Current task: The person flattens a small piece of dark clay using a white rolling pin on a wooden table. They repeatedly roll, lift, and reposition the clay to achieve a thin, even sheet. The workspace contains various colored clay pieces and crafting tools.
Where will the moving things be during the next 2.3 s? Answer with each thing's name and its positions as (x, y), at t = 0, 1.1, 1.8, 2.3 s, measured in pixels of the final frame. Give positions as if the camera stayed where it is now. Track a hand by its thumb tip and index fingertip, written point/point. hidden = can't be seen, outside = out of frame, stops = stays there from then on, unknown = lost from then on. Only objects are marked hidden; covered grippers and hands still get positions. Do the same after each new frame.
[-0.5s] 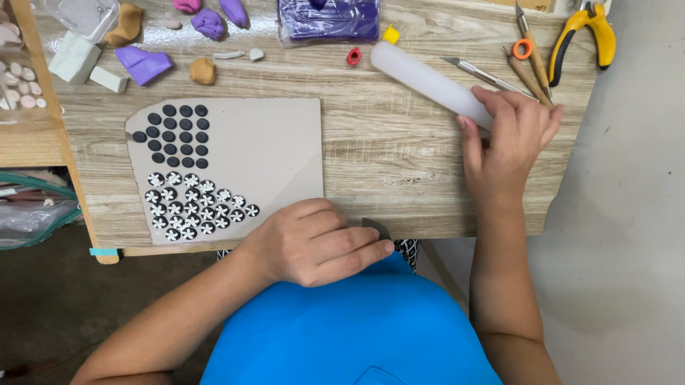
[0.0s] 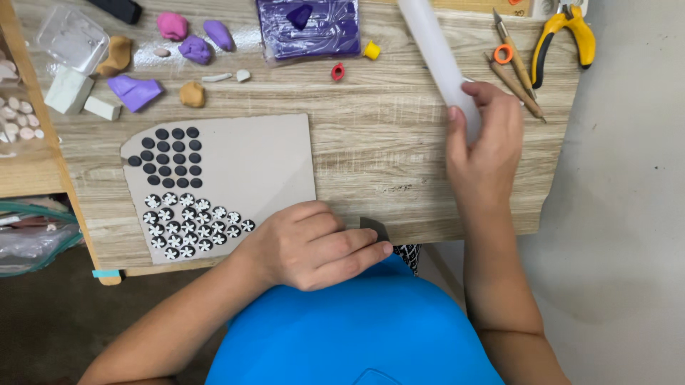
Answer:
white rolling pin: (438, 58) (404, 57) stops
flattened dark clay sheet: (372, 230) (309, 205) (232, 183) (235, 202)
left hand: (379, 249)/(388, 245) (276, 216)/(281, 219) (193, 187)/(186, 179) (203, 192)/(199, 181)
right hand: (457, 107)/(469, 91) (326, 182)/(317, 190) (270, 193)/(263, 167) (269, 216)/(261, 194)

